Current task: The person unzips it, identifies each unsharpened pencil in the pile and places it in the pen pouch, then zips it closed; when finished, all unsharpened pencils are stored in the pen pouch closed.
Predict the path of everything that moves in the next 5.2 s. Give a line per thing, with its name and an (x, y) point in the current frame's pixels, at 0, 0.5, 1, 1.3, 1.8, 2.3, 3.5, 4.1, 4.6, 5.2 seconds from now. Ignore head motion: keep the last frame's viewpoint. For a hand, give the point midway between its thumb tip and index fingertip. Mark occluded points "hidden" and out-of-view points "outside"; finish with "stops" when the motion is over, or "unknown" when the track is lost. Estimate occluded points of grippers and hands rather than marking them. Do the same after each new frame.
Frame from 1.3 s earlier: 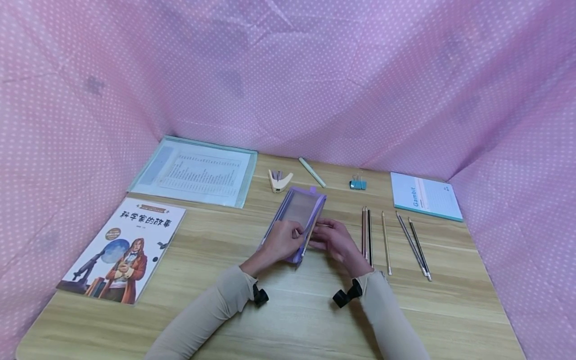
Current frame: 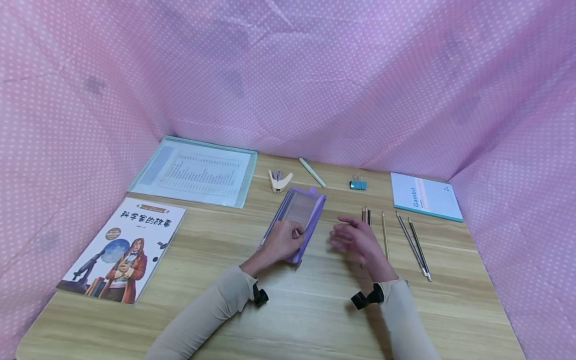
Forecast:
black unsharpened pencil: (370, 222) (370, 222) (370, 222) (370, 222) (370, 222) (370, 222) (369, 245) (370, 245) (375, 242) (375, 241)
right hand: (338, 223) (363, 221) (380, 226) (380, 230) (376, 233) (373, 237) (371, 242) (373, 241) stops

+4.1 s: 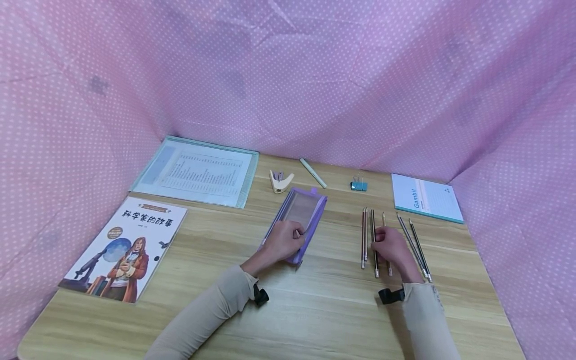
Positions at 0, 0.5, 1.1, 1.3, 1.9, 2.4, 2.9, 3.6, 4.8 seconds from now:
black unsharpened pencil: (374, 243) (376, 242) (376, 241) (377, 241) (368, 237) (350, 236) (336, 236) (321, 236) hidden
right hand: (374, 242) (376, 240) (376, 238) (377, 239) (367, 235) (350, 233) (334, 233) (320, 231) (315, 226)

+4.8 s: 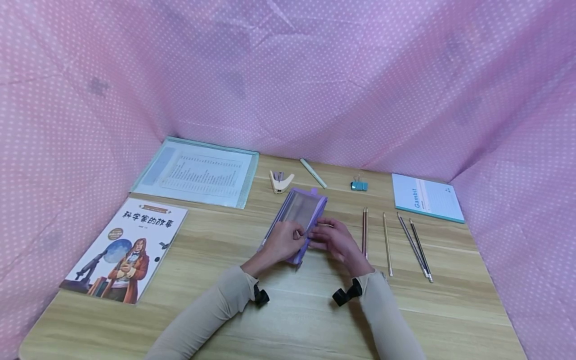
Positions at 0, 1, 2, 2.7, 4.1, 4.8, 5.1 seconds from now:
purple mesh pen pouch: (296, 224) (296, 224) (295, 224) (295, 225) (303, 229) stops
left hand: (302, 241) (302, 240) (302, 241) (301, 242) (276, 233) (259, 248) (263, 253)
right hand: (315, 226) (337, 214) (325, 195) (320, 198) (337, 210) (342, 216) (343, 216)

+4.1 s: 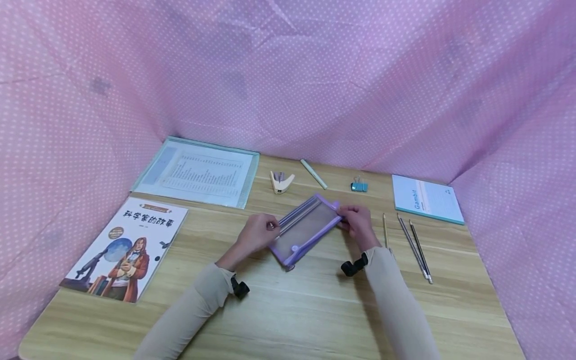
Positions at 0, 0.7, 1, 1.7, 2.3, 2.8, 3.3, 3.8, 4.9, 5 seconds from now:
left hand: (276, 233) (260, 248) (263, 253) (260, 241) (258, 229) (260, 223) stops
right hand: (337, 210) (343, 216) (343, 216) (343, 221) (343, 230) (343, 235) (340, 238) (338, 235) (297, 241) (289, 245)

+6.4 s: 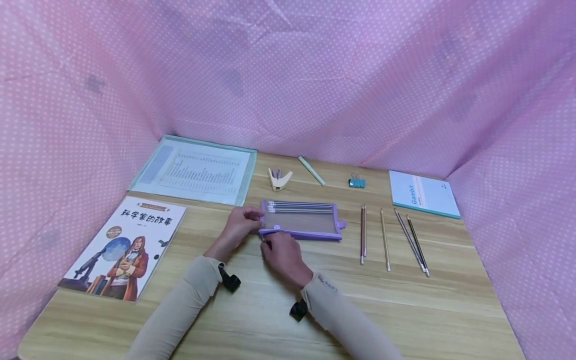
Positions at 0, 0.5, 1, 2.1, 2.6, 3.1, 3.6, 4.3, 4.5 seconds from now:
right hand: (260, 249) (261, 244) (264, 245) (282, 241) (288, 239) (291, 238) (297, 237) (310, 235) (313, 235)

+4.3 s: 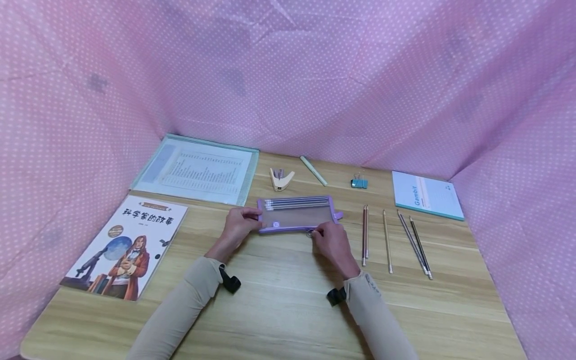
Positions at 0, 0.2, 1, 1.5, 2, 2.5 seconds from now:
right hand: (311, 236) (315, 236) (328, 234) (339, 235) (344, 236) unknown

